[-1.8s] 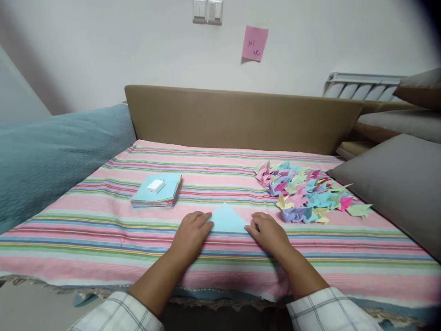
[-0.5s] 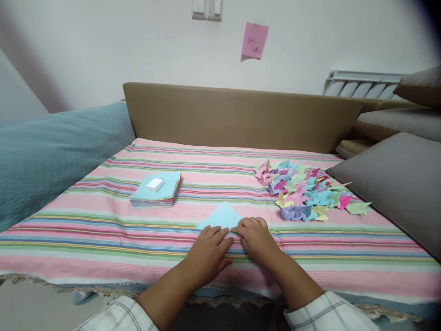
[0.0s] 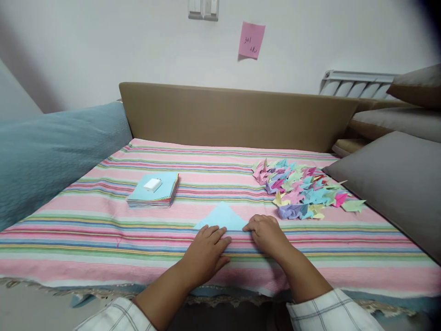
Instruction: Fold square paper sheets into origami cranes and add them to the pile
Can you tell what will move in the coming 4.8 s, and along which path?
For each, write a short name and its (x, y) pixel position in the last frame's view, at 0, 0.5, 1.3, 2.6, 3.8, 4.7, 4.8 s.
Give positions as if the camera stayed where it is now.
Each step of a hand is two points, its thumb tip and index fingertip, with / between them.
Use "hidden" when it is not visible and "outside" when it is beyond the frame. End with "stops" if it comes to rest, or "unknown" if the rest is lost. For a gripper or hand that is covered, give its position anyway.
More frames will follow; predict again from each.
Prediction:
left hand: (227, 259)/(232, 241) (227, 258)/(233, 241) (227, 259)/(233, 240) (205, 247)/(203, 241) (197, 231)/(197, 229) (197, 229)/(203, 213) (197, 230)/(204, 213)
right hand: (254, 230)/(242, 231) (261, 225)/(254, 229) (239, 232)/(229, 224) (239, 231)/(230, 224) (251, 231)/(249, 226) (253, 231)/(248, 230) (254, 231)/(247, 231)

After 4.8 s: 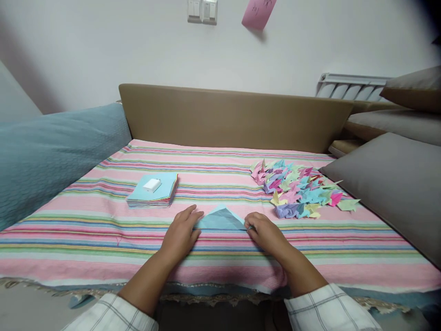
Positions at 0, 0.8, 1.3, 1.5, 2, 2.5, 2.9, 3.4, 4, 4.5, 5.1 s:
light blue origami sheet: (223, 221) (224, 232) (224, 227) (226, 217) (222, 222) (224, 223) (223, 228) stops
left hand: (196, 229)/(203, 213) (194, 235)/(203, 234) (196, 232)/(207, 226) (204, 237)/(215, 227) (214, 242)/(217, 237) (206, 235)/(210, 239) (206, 237)/(209, 246) (208, 238)/(203, 248) (209, 236)/(204, 243) (207, 236)/(203, 243) (197, 234)/(198, 232)
right hand: (252, 230)/(245, 230) (255, 233)/(241, 232) (250, 227)/(239, 224) (251, 224)/(240, 219) (245, 235)/(234, 230) (239, 244)/(232, 243) (243, 228)/(236, 225) (247, 234)/(234, 227) (253, 238)/(241, 227) (250, 237)/(238, 228) (252, 233)/(245, 229)

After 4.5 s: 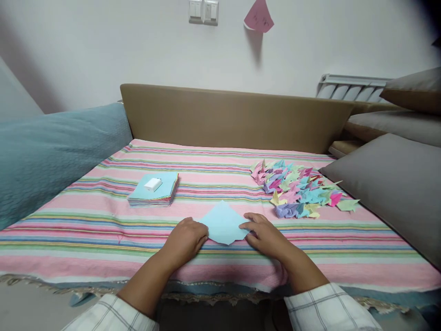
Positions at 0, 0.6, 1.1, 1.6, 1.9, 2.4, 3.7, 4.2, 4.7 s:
light blue origami sheet: (224, 224) (224, 227) (223, 223) (225, 217) (224, 216) (222, 218) (223, 216) (220, 216) (219, 216)
left hand: (207, 235)/(204, 242) (197, 233)/(198, 231) (198, 229)/(195, 230) (199, 222)/(194, 227) (199, 221)/(193, 227) (199, 222)/(193, 228) (226, 254)/(225, 227) (201, 227)/(205, 215) (199, 220)/(195, 227)
right hand: (250, 236)/(238, 227) (252, 232)/(245, 228) (250, 229)/(246, 230) (247, 222)/(249, 228) (246, 220)/(250, 227) (245, 222)/(251, 228) (236, 227)/(233, 228) (234, 233)/(223, 229) (233, 234)/(223, 228)

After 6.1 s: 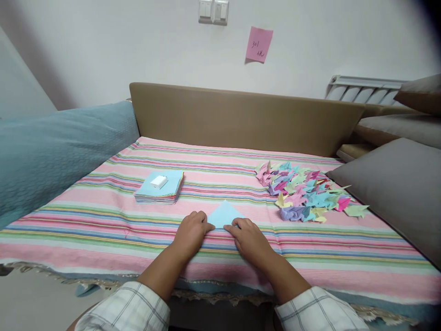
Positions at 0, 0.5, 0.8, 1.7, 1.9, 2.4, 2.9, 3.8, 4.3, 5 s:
light blue origami sheet: (224, 216) (222, 217) (222, 217) (228, 217) (228, 216) (228, 217) (230, 219) (230, 217) (231, 224) (228, 227)
left hand: (209, 228)/(214, 229) (188, 229)/(195, 231) (193, 227)/(202, 227) (211, 243)/(221, 242) (211, 243)/(220, 241) (211, 244)/(220, 243) (209, 233)/(216, 225) (212, 239)/(221, 228) (213, 232)/(213, 237) (207, 232)/(208, 237)
right hand: (236, 235)/(223, 228) (236, 233)/(224, 228) (237, 234)/(223, 228) (265, 230)/(253, 228) (269, 224)/(261, 225) (251, 226)/(248, 221) (259, 231)/(247, 232) (249, 227)/(246, 226) (251, 227)/(246, 222) (253, 233)/(244, 229)

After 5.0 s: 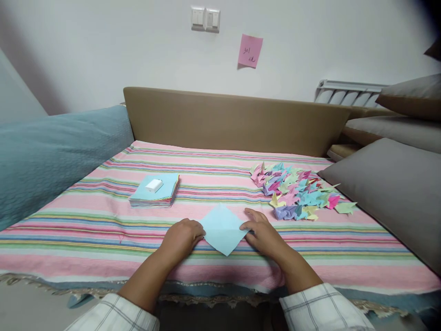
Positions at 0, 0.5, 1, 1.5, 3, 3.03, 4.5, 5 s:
light blue origami sheet: (224, 229) (223, 221) stops
left hand: (203, 235)/(204, 239) (203, 228)/(196, 233) (200, 225)/(194, 229) (198, 227)/(205, 222) (198, 231)/(194, 236) (197, 230)/(193, 236) (197, 231)/(202, 223) (199, 227)/(198, 229)
right hand: (248, 234)/(240, 230) (243, 229)/(244, 232) (244, 223)/(247, 230) (245, 226)/(246, 225) (254, 230)/(245, 232) (254, 229)/(245, 231) (252, 234)/(239, 233) (247, 228)/(244, 230)

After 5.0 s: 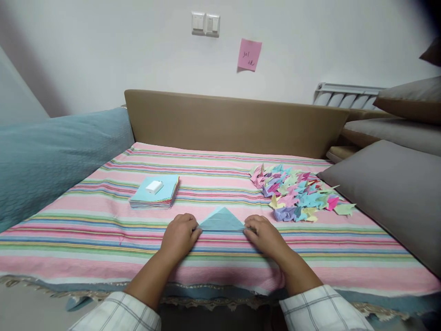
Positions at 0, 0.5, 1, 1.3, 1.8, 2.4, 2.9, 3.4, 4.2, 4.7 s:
light blue origami sheet: (223, 221) (223, 216) (221, 229) (219, 228) (218, 227) (218, 223) (220, 227) (222, 233) stops
left hand: (199, 228)/(198, 231) (199, 215)/(194, 221) (203, 219)/(197, 228) (202, 219)/(196, 227) (206, 224)/(200, 228) (208, 230)/(204, 230) (213, 242)/(212, 232) (207, 249)/(216, 237) (203, 246)/(215, 240) (204, 245)/(212, 234)
right hand: (247, 230)/(243, 231) (251, 214)/(249, 211) (239, 226)/(234, 221) (225, 237)/(221, 228) (222, 239)/(220, 228) (224, 232)/(220, 226) (227, 234)/(222, 229) (228, 235)/(224, 231) (227, 235)/(223, 233) (222, 238)/(222, 235)

